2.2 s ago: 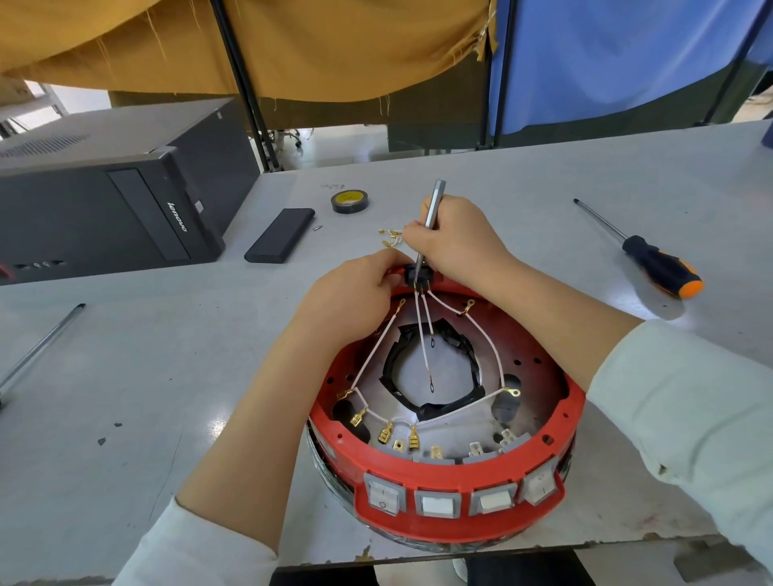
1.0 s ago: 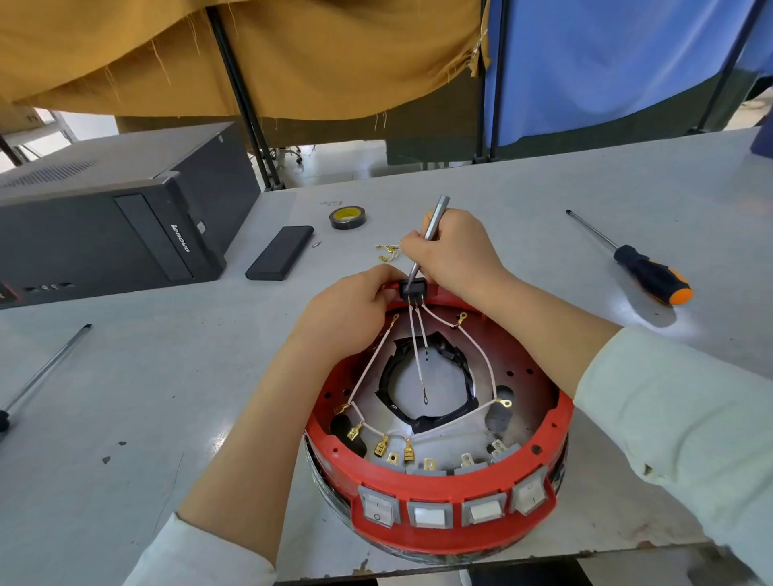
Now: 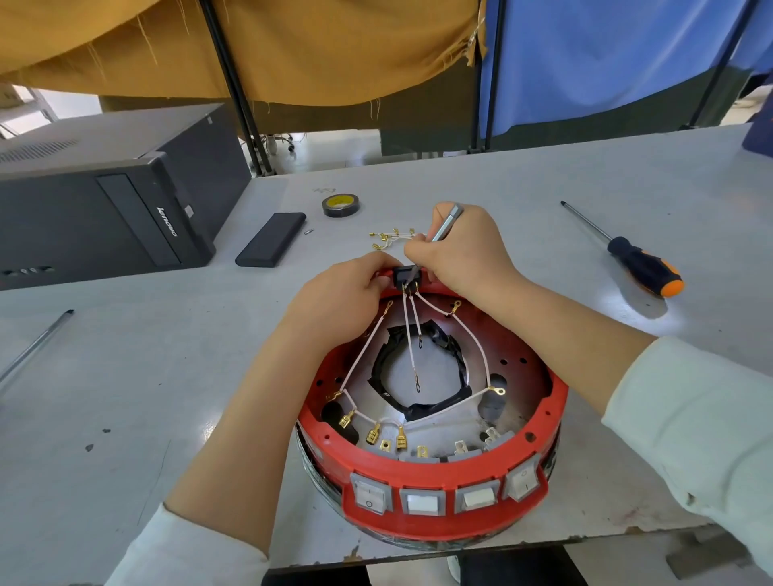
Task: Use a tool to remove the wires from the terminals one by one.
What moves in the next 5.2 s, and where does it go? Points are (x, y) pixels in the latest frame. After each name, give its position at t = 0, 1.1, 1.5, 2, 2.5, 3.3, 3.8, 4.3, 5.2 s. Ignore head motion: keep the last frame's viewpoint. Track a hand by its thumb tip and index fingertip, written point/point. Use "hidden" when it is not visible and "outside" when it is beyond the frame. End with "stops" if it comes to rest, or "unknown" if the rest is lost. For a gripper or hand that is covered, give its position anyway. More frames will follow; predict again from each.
slim silver metal tool: (436, 240) (436, 244) (436, 240) (437, 238) (445, 206) (409, 343) (416, 323) (459, 221) (443, 189)
long white wire with terminals: (409, 340) (409, 340) (409, 340) (409, 340) (409, 340) (409, 340) (406, 361) (422, 246) (420, 250)
right hand: (413, 241)/(435, 244) (410, 246)/(432, 246) (414, 236)/(436, 243) (412, 237)/(436, 243) (400, 182)/(411, 204) (405, 351)/(411, 329) (406, 355)/(413, 332) (421, 252)/(441, 221) (411, 147)/(399, 218)

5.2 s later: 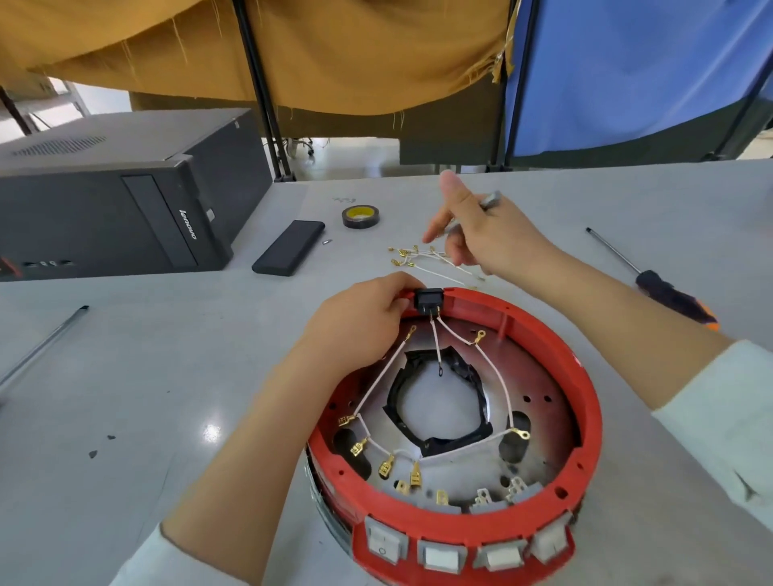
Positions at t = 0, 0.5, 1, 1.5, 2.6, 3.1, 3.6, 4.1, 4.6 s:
slim silver metal tool: (472, 214) (458, 266) (442, 276) (444, 272) (436, 266) (453, 250) (447, 275) (443, 273) (440, 277)
right hand: (443, 170)/(424, 240) (430, 233)/(441, 285) (410, 254)/(444, 290) (407, 252)/(447, 284) (409, 258)/(441, 284) (410, 234)/(441, 263) (412, 268)/(450, 287) (410, 263)/(449, 283) (405, 265)/(442, 287)

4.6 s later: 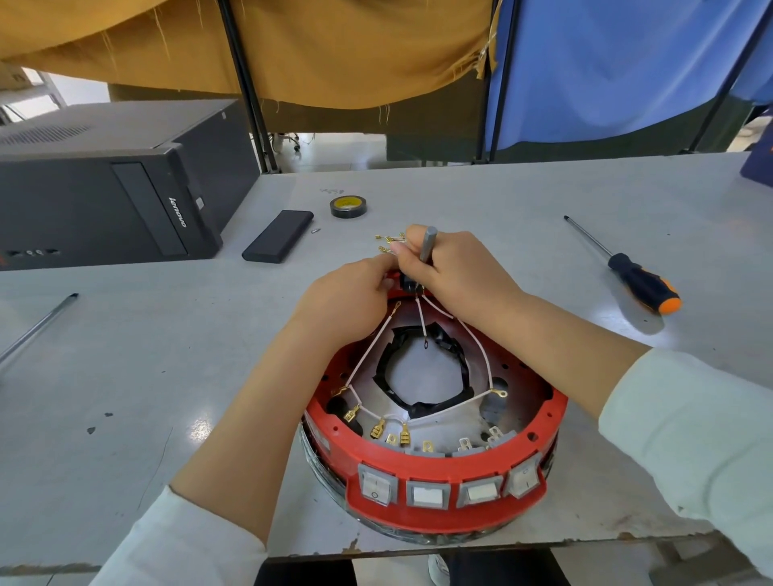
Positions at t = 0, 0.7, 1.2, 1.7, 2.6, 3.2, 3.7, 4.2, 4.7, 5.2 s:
slim silver metal tool: (425, 255) (425, 245) (426, 244) (437, 234) (431, 245) stops
right hand: (392, 244)/(427, 264) (396, 235)/(429, 260) (400, 230)/(430, 258) (403, 224)/(433, 252) (405, 232)/(434, 263) (399, 234)/(432, 266) (399, 234)/(431, 261) (410, 223)/(432, 257) (408, 228)/(429, 259) (404, 228)/(430, 263)

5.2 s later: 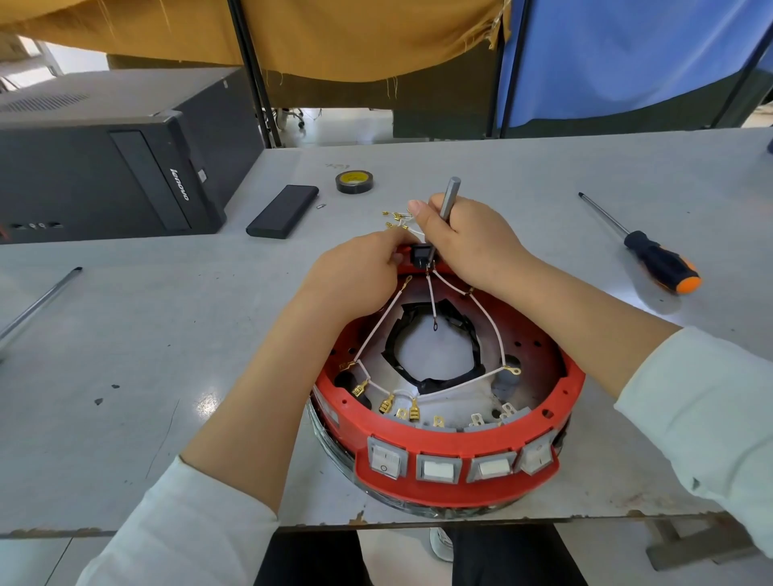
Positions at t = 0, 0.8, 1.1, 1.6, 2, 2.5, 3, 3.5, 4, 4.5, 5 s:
slim silver metal tool: (442, 219) (442, 218) (441, 213) (446, 210) (448, 209) (425, 213) (420, 225) (433, 210) (435, 210) (440, 205) (472, 231)
right hand: (413, 200)/(439, 237) (411, 200)/(443, 236) (414, 195)/(433, 231) (420, 191)/(437, 231) (423, 188)/(436, 228) (392, 199)/(427, 236) (389, 212)/(419, 241) (403, 193)/(431, 234) (405, 190)/(434, 234) (413, 181)/(432, 230) (418, 232)/(416, 251)

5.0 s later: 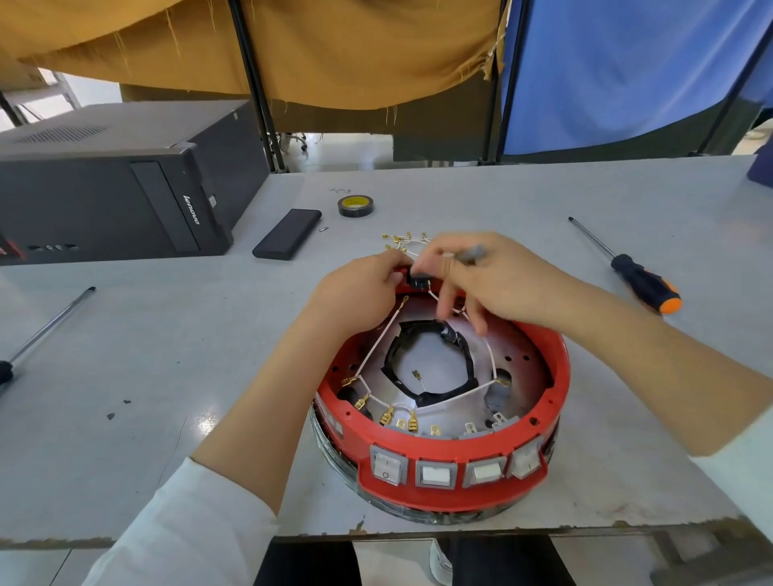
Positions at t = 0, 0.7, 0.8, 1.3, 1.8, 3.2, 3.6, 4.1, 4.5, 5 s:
slim silver metal tool: (465, 256) (415, 355) (423, 345) (479, 204) (450, 221) (450, 237) (443, 232) (459, 238) stops
short white wire with terminals: (418, 377) (427, 300) (428, 289) (436, 229) (436, 242) hidden hidden hidden hidden hidden
right hand: (415, 256)/(413, 274) (418, 374)/(426, 363) (420, 372)/(424, 352) (433, 224)/(464, 203) (440, 240)/(440, 224) (429, 204)/(434, 251) (431, 200)/(428, 246) (429, 225)/(446, 245) (442, 245)/(462, 252) (435, 236)/(454, 252)

